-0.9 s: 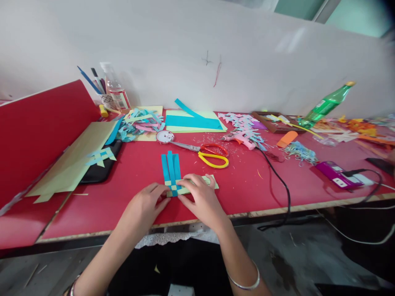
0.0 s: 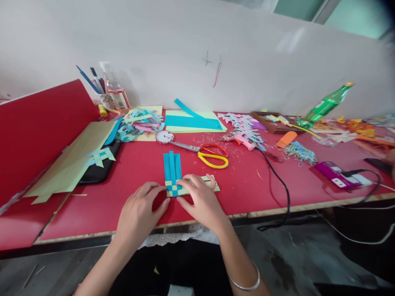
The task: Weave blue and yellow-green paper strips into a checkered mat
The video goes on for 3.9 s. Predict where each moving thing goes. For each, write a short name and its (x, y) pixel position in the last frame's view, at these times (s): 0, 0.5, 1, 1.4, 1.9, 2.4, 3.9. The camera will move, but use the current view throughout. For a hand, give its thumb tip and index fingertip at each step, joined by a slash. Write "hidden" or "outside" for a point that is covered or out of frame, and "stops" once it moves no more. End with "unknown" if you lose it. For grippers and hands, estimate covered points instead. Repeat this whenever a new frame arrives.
left hand: (167, 198)/(165, 190) (168, 197)/(166, 185) (168, 198)/(166, 190) (170, 199)/(168, 192) (167, 200)/(163, 190) (171, 197)/(168, 189) (176, 196)/(170, 184)

